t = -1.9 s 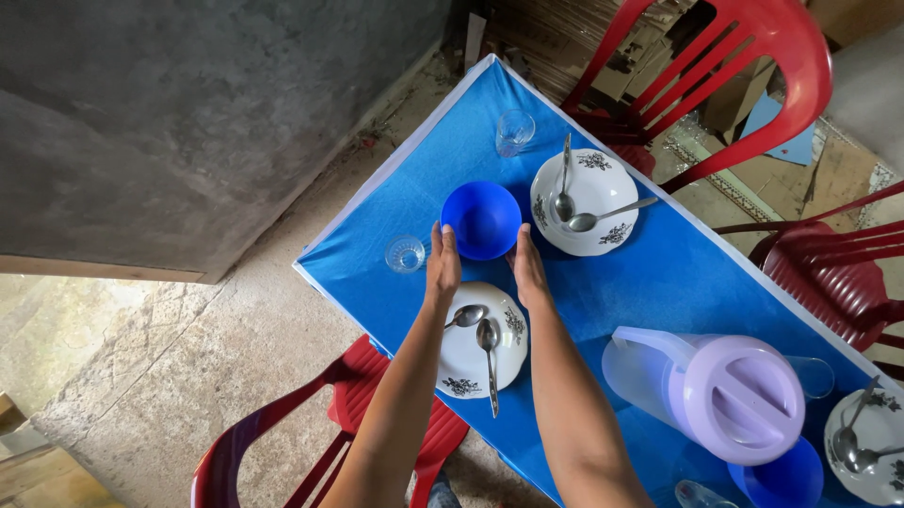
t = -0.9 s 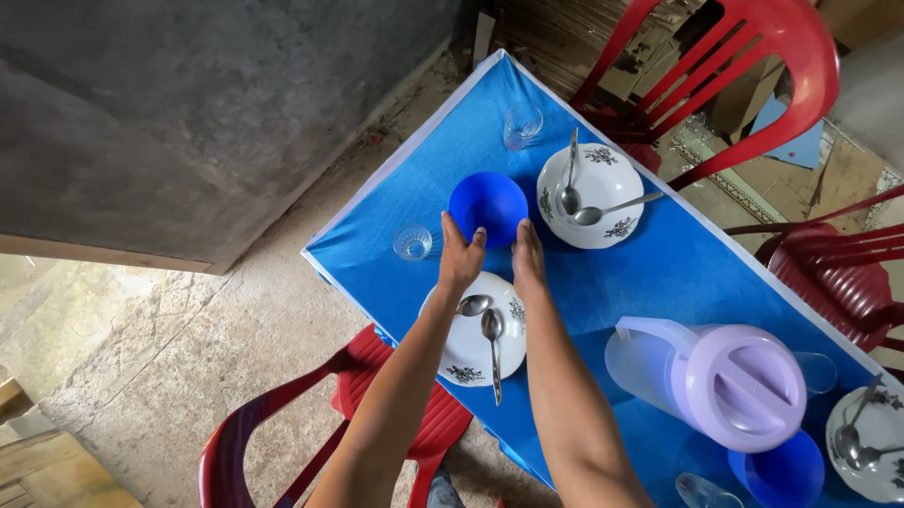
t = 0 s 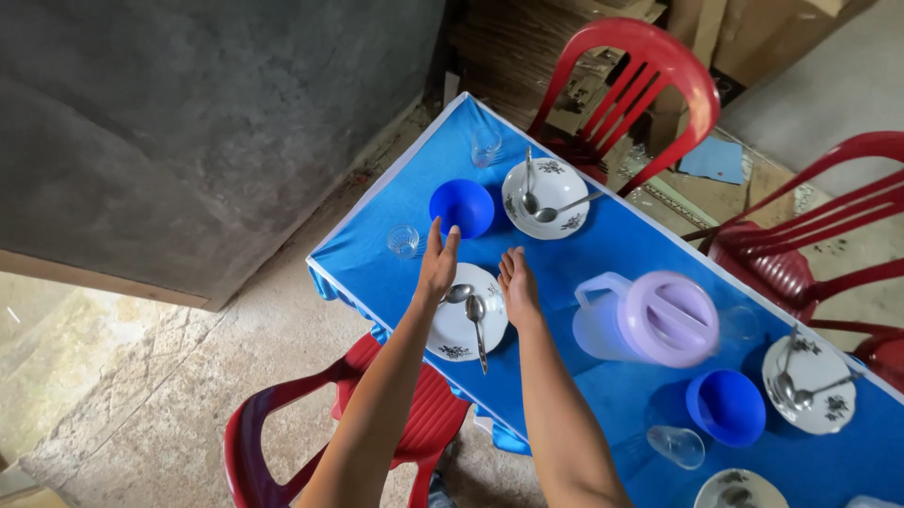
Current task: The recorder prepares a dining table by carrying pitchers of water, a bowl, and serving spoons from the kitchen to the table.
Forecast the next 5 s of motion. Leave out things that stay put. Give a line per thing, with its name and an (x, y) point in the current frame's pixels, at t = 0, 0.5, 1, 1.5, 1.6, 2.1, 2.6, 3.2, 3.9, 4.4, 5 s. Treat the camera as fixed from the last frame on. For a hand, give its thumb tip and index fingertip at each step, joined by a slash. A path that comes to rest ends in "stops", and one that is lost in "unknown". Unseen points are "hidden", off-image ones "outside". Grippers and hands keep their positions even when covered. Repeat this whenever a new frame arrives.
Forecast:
left hand: (455, 227)/(438, 216) (439, 319)/(435, 295) (438, 471)/(450, 424) outside/(481, 487) outside/(488, 488) outside outside outside outside outside unknown
right hand: (522, 249)/(509, 249) (562, 336)/(543, 320) outside/(579, 475) outside outside outside outside outside outside outside outside

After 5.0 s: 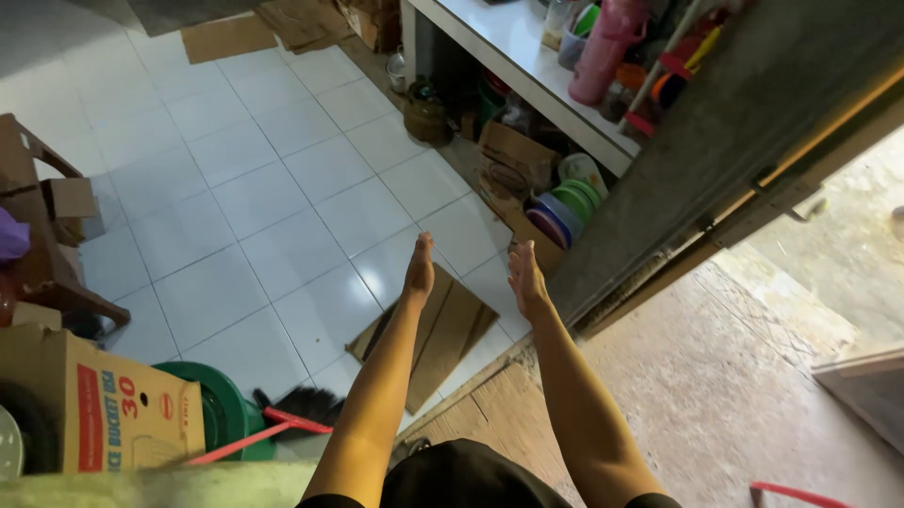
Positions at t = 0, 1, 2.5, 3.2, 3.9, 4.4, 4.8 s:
left hand: (420, 237)/(426, 232) (432, 91)/(437, 100) outside outside outside outside outside
right hand: (532, 243)/(519, 245) (508, 92)/(502, 107) outside outside outside outside outside

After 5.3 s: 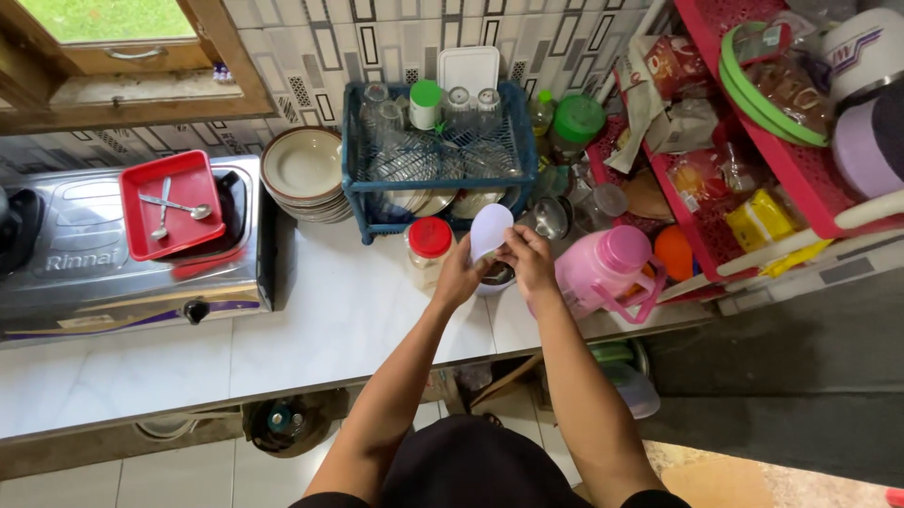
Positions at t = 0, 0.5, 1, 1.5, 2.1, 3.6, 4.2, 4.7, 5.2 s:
lavender rice serving spoon: (487, 233) (452, 223) (438, 239) (432, 241) (451, 243) outside outside outside outside
cream rice serving spoon: (533, 225) (533, 225) (493, 261) (472, 251) (471, 243) outside outside outside outside
left hand: (490, 259)/(482, 233) (458, 242)/(458, 229) (441, 261)/(441, 251) (439, 265)/(446, 252) (460, 267)/(472, 277) outside outside outside outside
right hand: (509, 230)/(505, 232) (511, 245)/(510, 238) (501, 257)/(504, 267) (493, 236)/(493, 249) (464, 259)/(460, 276) outside outside outside outside

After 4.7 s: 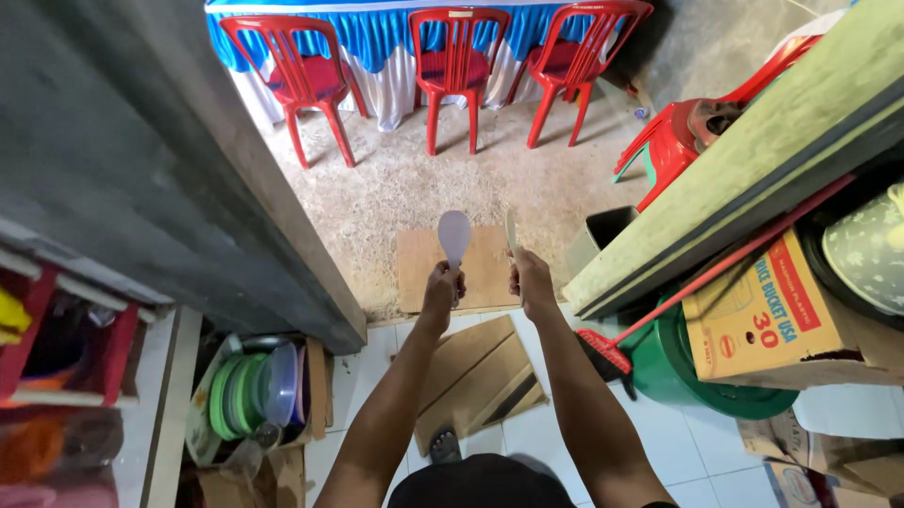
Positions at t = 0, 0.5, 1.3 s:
lavender rice serving spoon: (453, 241) (468, 186) (456, 109)
cream rice serving spoon: (511, 237) (487, 179) (510, 100)
left hand: (456, 268)/(460, 267) (464, 206)/(474, 209) (466, 128)/(464, 123)
right hand: (520, 249)/(508, 254) (489, 192)/(486, 197) (512, 114)/(505, 115)

